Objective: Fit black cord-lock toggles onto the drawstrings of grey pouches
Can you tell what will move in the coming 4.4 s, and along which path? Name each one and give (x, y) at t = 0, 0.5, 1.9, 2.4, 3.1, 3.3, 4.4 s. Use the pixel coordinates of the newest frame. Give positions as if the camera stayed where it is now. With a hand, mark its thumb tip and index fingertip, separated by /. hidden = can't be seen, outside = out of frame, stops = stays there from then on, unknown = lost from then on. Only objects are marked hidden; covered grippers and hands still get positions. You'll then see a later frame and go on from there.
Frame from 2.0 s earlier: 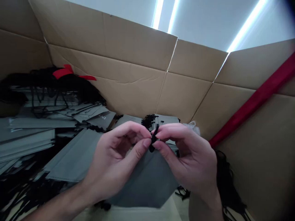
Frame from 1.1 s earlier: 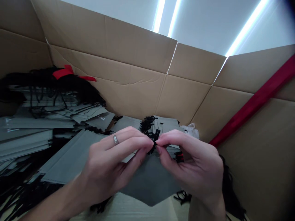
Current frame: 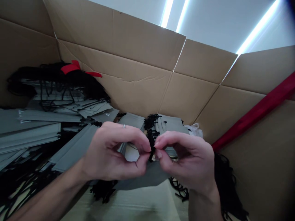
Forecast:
grey drawstring pouch: (146, 174) (157, 173) (149, 175) (154, 177) (155, 178) (154, 181) (154, 171)
left hand: (146, 151)/(148, 154) (150, 149)/(152, 153) (150, 150)/(154, 150) (157, 150)/(162, 136) (149, 158)/(157, 154) (148, 153)/(154, 151) (154, 150)/(158, 157)
right hand: (158, 150)/(156, 151) (162, 145)/(158, 149) (163, 146)/(163, 147) (168, 142)/(169, 142) (164, 146)/(163, 147) (163, 147)/(161, 149) (166, 141)/(167, 145)

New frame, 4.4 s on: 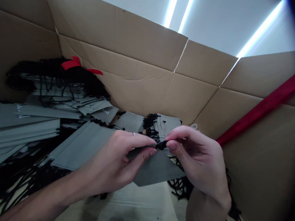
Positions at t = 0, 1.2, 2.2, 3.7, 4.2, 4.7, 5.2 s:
grey drawstring pouch: (152, 168) (147, 196) (148, 194) (143, 210) (140, 202) (148, 214) (147, 202)
left hand: (153, 148)/(156, 155) (149, 157)/(157, 170) (154, 153)/(151, 167) (150, 169)/(148, 190) (151, 159)/(151, 176) (136, 188)/(147, 201) (142, 171)/(149, 182)
right hand: (165, 140)/(166, 144) (164, 156)/(167, 152) (166, 157)/(172, 138) (169, 137)/(172, 147) (160, 163)/(162, 155) (161, 149)/(167, 160) (176, 148)/(175, 148)

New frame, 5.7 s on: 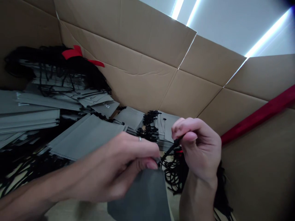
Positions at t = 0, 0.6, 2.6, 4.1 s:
grey drawstring pouch: (141, 198) (137, 187) (122, 185) (126, 190)
left hand: (147, 160)/(144, 173) (157, 138)/(146, 155) (148, 130)/(141, 143) (142, 140)/(143, 158)
right hand: (188, 133)/(177, 136) (168, 140)/(170, 135) (172, 142)/(174, 121) (172, 128)/(162, 134)

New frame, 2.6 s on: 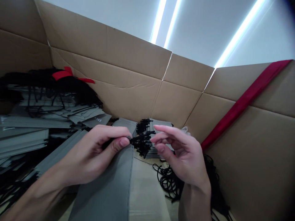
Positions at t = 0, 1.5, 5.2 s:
grey drawstring pouch: (108, 187) (115, 195) (161, 131)
left hand: (132, 138)/(128, 151) (129, 148)/(131, 164) (140, 150)/(141, 149)
right hand: (156, 146)/(155, 128) (156, 135)/(149, 141) (138, 209)/(134, 208)

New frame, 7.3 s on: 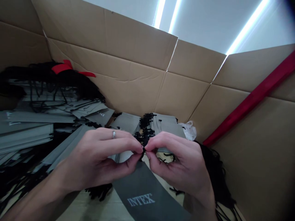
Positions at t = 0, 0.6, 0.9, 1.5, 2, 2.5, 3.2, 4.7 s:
grey INTEX drawstring pouch: (145, 195) (150, 196) (146, 189) (127, 195) (128, 196) (130, 196) (131, 195) (111, 194)
left hand: (136, 150)/(142, 153) (138, 148)/(140, 152) (138, 151)/(141, 152) (136, 152)/(136, 157) (135, 153)/(145, 155) (133, 159)/(145, 153) (138, 148)/(139, 149) (151, 149)/(149, 149)
right hand: (150, 149)/(147, 153) (148, 151)/(146, 148) (151, 142)/(148, 148) (151, 147)/(145, 157) (150, 146)/(145, 153) (153, 143)/(150, 151) (153, 142)/(150, 151) (152, 148)/(155, 143)

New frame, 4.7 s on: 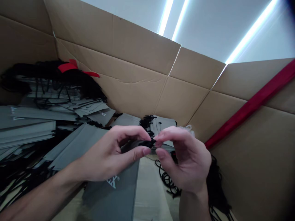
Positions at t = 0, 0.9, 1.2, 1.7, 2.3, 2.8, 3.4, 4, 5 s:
grey INTEX drawstring pouch: (115, 189) (131, 175) (131, 180) (136, 187) (143, 175) (142, 180) (142, 191) (141, 190) (137, 197)
left hand: (153, 149)/(150, 150) (151, 155)/(144, 136) (154, 160)/(145, 145) (159, 164)/(151, 148) (157, 154)/(153, 155) (156, 155)/(153, 159) (153, 161)/(151, 173) (150, 152)/(151, 162) (150, 160)/(152, 172)
right hand: (154, 149)/(157, 143) (144, 164)/(148, 146) (152, 158)/(150, 157) (154, 165)/(157, 146) (162, 142)/(159, 141) (156, 151)/(158, 138) (157, 154)/(158, 158) (150, 165)/(154, 150) (160, 179)/(161, 150)

